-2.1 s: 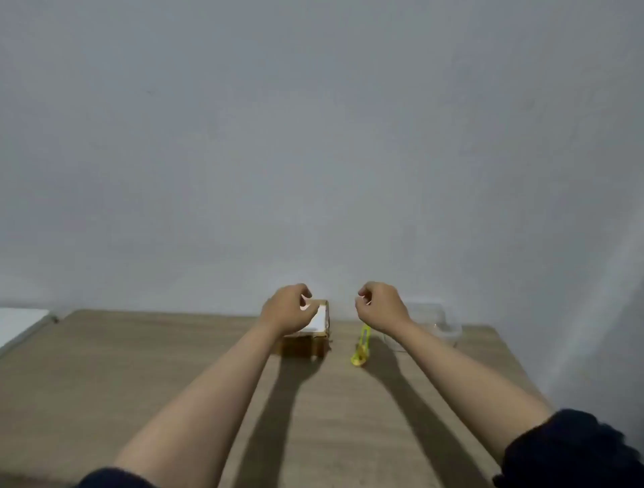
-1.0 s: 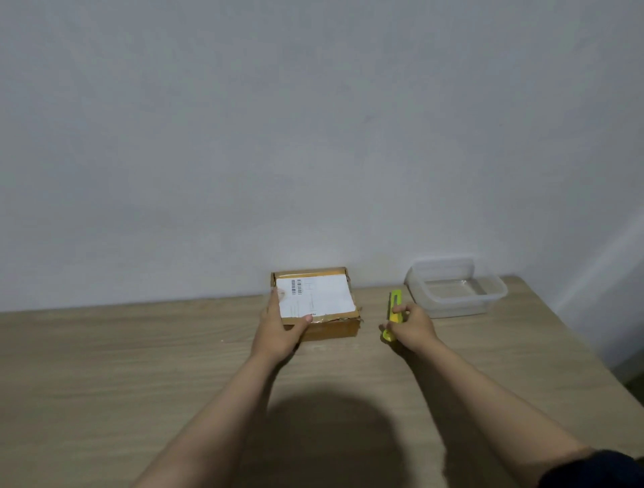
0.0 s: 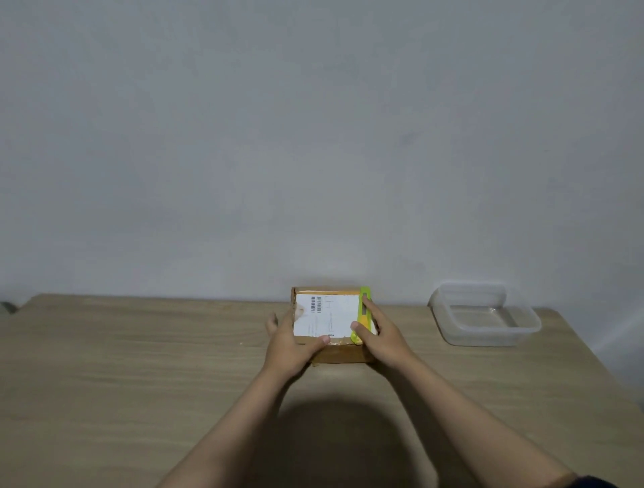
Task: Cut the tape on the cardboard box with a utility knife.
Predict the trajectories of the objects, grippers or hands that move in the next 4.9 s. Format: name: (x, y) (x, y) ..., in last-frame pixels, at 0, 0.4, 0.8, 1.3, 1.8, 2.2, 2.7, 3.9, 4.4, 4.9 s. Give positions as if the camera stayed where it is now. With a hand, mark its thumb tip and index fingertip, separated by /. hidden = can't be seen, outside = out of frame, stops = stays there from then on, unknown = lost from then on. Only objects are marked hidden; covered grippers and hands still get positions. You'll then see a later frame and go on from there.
cardboard box with white label: (331, 322) (336, 400) (345, 452) (348, 460) (348, 458) (350, 459) (349, 459) (349, 455) (353, 467) (353, 474)
yellow-green utility knife: (363, 315) (378, 389) (398, 454) (446, 459) (443, 469) (438, 466) (431, 471) outside outside outside
left hand: (327, 340)/(303, 312) (334, 427)/(307, 382) outside/(310, 437) outside/(309, 439) outside/(308, 438) outside/(306, 430) outside/(308, 439) (337, 485)/(294, 415) outside/(291, 424) outside/(313, 434)
right hand: (353, 324)/(363, 296) (367, 399)/(376, 356) (384, 467)/(395, 412) (442, 470)/(433, 415) (451, 476)/(436, 436) (442, 471)/(431, 430) (437, 477)/(422, 435) outside outside/(450, 484) outside

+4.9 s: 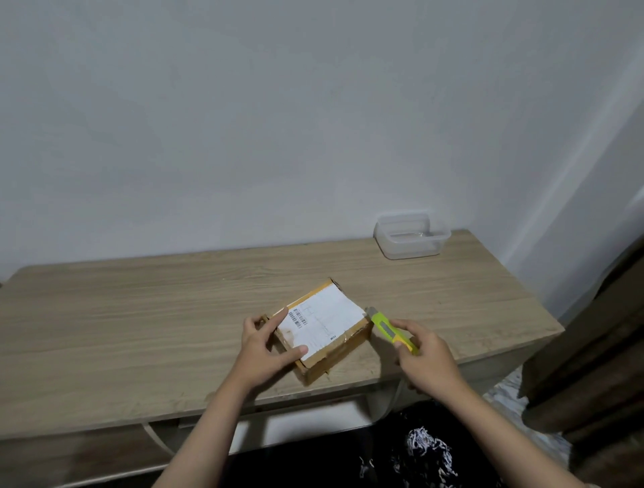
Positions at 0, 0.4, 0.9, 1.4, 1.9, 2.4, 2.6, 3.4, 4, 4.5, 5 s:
cardboard box with white label: (319, 328) (320, 330) (322, 328) (321, 328) (322, 328) (323, 330) (323, 330) (325, 334) (332, 326) (339, 332) (342, 340)
yellow-green utility knife: (392, 333) (387, 342) (374, 345) (375, 355) (374, 360) (374, 360) (370, 359) (393, 366) (402, 367) (404, 370) (414, 357)
left hand: (305, 353)/(289, 313) (318, 365)/(288, 322) (325, 360)/(289, 320) (326, 358)/(288, 321) (326, 359)/(289, 323) (326, 359)/(289, 323) (325, 359)/(288, 323) (324, 365)/(294, 327) (360, 366)/(314, 320) (333, 348)/(315, 309) (337, 366)/(307, 309)
right hand: (397, 342)/(387, 321) (390, 347)/(384, 326) (378, 352)/(370, 331) (380, 361)/(369, 341) (378, 368)/(369, 347) (378, 368)/(370, 347) (375, 367)/(367, 347) (400, 378)/(390, 356) (407, 376)/(398, 353) (410, 381)/(401, 359) (415, 366)/(407, 343)

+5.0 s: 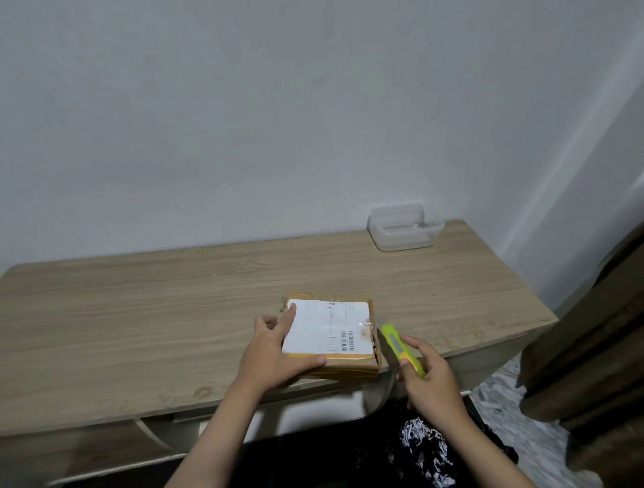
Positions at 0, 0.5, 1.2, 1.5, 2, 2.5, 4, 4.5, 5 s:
cardboard box with white label: (330, 334) (331, 335) (328, 334) (328, 334) (330, 334) (331, 335) (310, 285) (296, 271) (302, 273)
yellow-green utility knife: (401, 350) (388, 331) (375, 324) (376, 333) (379, 344) (398, 346) (378, 263) (362, 247) (356, 244)
left hand: (324, 360)/(295, 304) (335, 361)/(297, 306) (336, 360)/(297, 308) (336, 358)/(296, 309) (335, 358)/(295, 309) (334, 357)/(296, 308) (323, 317)/(286, 287) (328, 281)/(267, 279) (318, 293)/(271, 266)
right hand: (403, 359)/(395, 336) (393, 342)/(384, 318) (384, 342)/(378, 327) (387, 352)/(379, 334) (391, 365)/(382, 351) (399, 353)/(395, 334) (379, 280)/(381, 259) (359, 254)/(361, 244) (355, 253)/(356, 248)

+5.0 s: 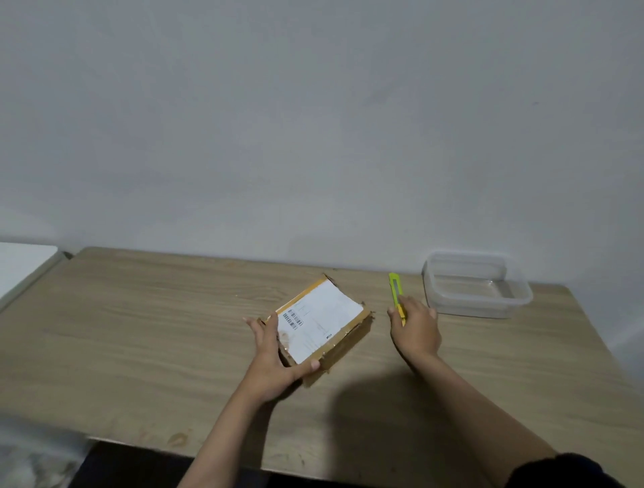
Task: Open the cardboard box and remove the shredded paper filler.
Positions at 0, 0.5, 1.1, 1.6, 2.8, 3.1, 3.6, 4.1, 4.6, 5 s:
cardboard box with white label: (318, 326) (322, 356) (317, 403) (318, 405) stops
white shredded paper filler: hidden hidden outside outside (267, 460) (291, 441) (296, 432) (292, 429) (290, 428) (284, 425)
left hand: (324, 366)/(285, 309) (295, 398)/(282, 338) (279, 471)/(280, 368) (278, 467)/(271, 363) (308, 406)/(303, 354) (309, 428)/(321, 357) (303, 430)/(314, 366) (305, 429)/(303, 374) (311, 424)/(305, 376) (309, 418)/(310, 360)
right hand: (394, 308)/(399, 300) (340, 391)/(353, 342) (336, 435)/(348, 414) (352, 364)/(373, 332) (326, 397)/(332, 357) (317, 440)/(320, 357) (319, 438)/(329, 366) (320, 435)/(330, 376) (314, 417)/(330, 380) (316, 412)/(323, 366)

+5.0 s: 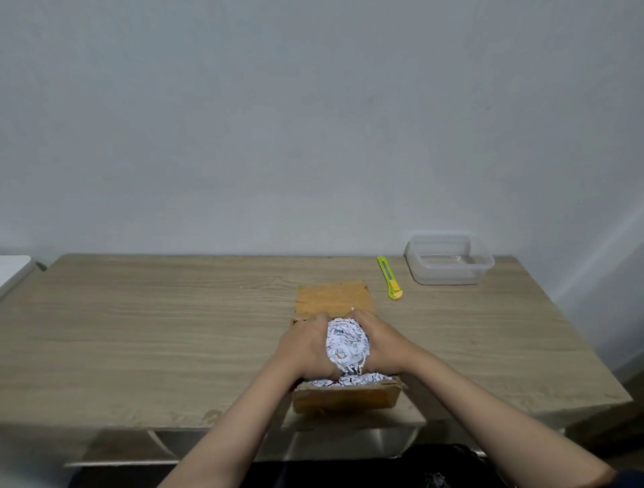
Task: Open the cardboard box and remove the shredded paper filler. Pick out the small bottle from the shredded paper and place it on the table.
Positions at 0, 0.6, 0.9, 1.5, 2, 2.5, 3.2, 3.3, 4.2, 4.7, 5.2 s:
white shredded paper filler: (347, 348) (352, 320) (393, 302) (527, 317) (515, 333) (520, 337) (504, 340) (505, 340) (485, 340) (478, 344) (478, 344)
small green bottle on cardboard backing: hidden hidden hidden hidden hidden hidden (535, 333) (535, 333) (535, 333) (511, 333) (508, 331)
left hand: (337, 373)/(329, 327) (340, 336)/(336, 290) (377, 318)/(370, 271) (497, 332)/(482, 289) (501, 348)/(483, 303) (504, 317)/(492, 318) (489, 335)/(479, 318) (489, 333)/(479, 316) (479, 349)/(463, 326) (482, 353)/(468, 339) (465, 350)/(452, 332)
right hand: (343, 367)/(343, 329) (347, 328)/(349, 294) (383, 313)/(384, 270) (515, 326)/(508, 290) (517, 347)/(499, 309) (527, 341)/(508, 302) (533, 341)/(518, 337) (537, 341)/(529, 342) (521, 338)/(510, 333) (496, 325)/(483, 319) (489, 330)/(484, 325)

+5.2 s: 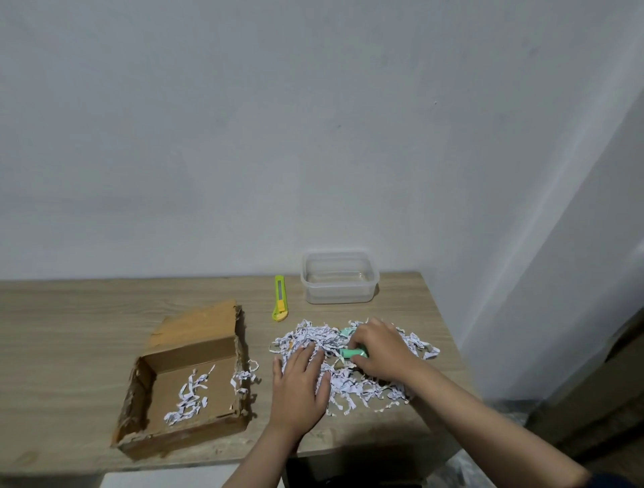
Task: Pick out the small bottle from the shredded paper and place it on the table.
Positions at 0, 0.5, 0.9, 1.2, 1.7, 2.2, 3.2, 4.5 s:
small green bottle on cardboard backing: (353, 354) (353, 334) (361, 315) (383, 289) (404, 292) (401, 300) (404, 305) (404, 305)
left hand: (326, 374)/(323, 354) (328, 376)/(326, 359) (330, 377)/(316, 351) (340, 377)/(315, 336) (341, 374)/(316, 335) (342, 375)/(317, 338) stops
right hand: (350, 352)/(349, 347) (355, 330)/(360, 324) (357, 311)/(370, 292) (377, 288)/(384, 269) (395, 292)/(403, 285) (397, 299)/(400, 295) (345, 317)/(339, 310) (345, 320)/(338, 294)

